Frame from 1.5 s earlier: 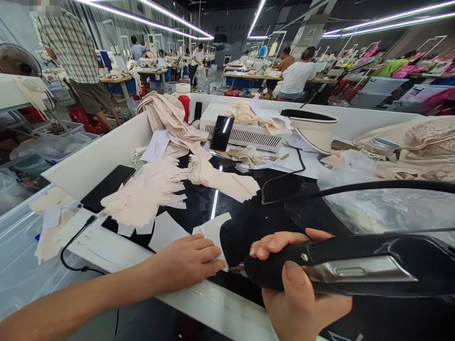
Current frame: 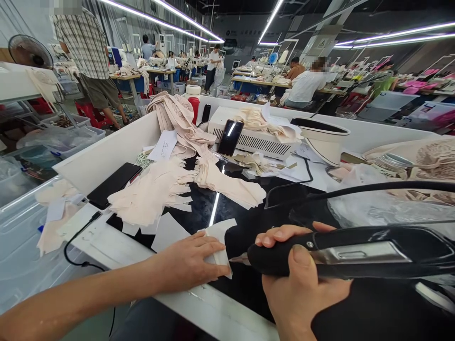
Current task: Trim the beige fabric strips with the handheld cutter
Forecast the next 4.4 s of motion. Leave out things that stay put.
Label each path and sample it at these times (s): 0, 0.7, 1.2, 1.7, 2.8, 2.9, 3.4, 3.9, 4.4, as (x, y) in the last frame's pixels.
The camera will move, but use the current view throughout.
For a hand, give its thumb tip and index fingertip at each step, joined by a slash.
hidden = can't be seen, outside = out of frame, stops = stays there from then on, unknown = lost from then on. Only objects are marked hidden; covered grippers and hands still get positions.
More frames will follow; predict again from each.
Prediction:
black handheld cutter: (348, 253) (349, 270) (370, 286) (362, 286) (335, 259) (335, 257) (335, 256) (331, 259) (316, 251)
beige fabric piece: (213, 246) (210, 272) (212, 281) (212, 274) (214, 274) (214, 274) (211, 284) (201, 280) (199, 278)
left hand: (217, 273)/(227, 272) (226, 334)/(237, 292) (215, 274)/(218, 268) (217, 303)/(225, 275) (218, 303)/(227, 275) (218, 304)/(226, 274) (222, 275)/(218, 265) (211, 257)/(214, 255) (207, 258)/(212, 255)
right hand: (287, 233)/(313, 225) (290, 250)/(310, 235) (295, 264)/(316, 246) (294, 261)/(313, 245) (282, 239)/(306, 229) (284, 238)/(308, 227) (276, 239)/(299, 228) (273, 242)/(296, 230) (264, 236)/(293, 231)

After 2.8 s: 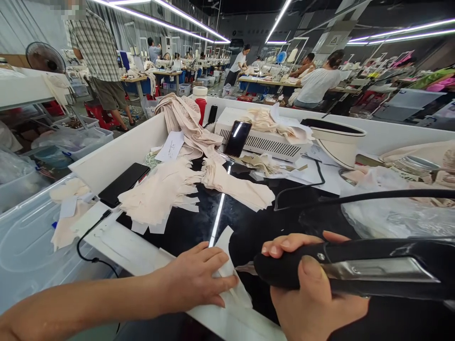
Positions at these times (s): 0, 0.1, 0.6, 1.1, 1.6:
black handheld cutter: (354, 266) (354, 264) (355, 262) (350, 265) (332, 257)
beige fabric piece: (221, 277) (221, 276) (219, 286) (208, 282) (207, 279)
left hand: (226, 306)/(235, 278) (226, 307)/(234, 277) (231, 278)/(225, 267) (219, 259)/(221, 257) (214, 260)/(220, 257)
right hand: (296, 243)/(321, 234) (298, 242)/(323, 231) (289, 243)/(314, 232) (285, 246)/(310, 234) (276, 239)/(307, 235)

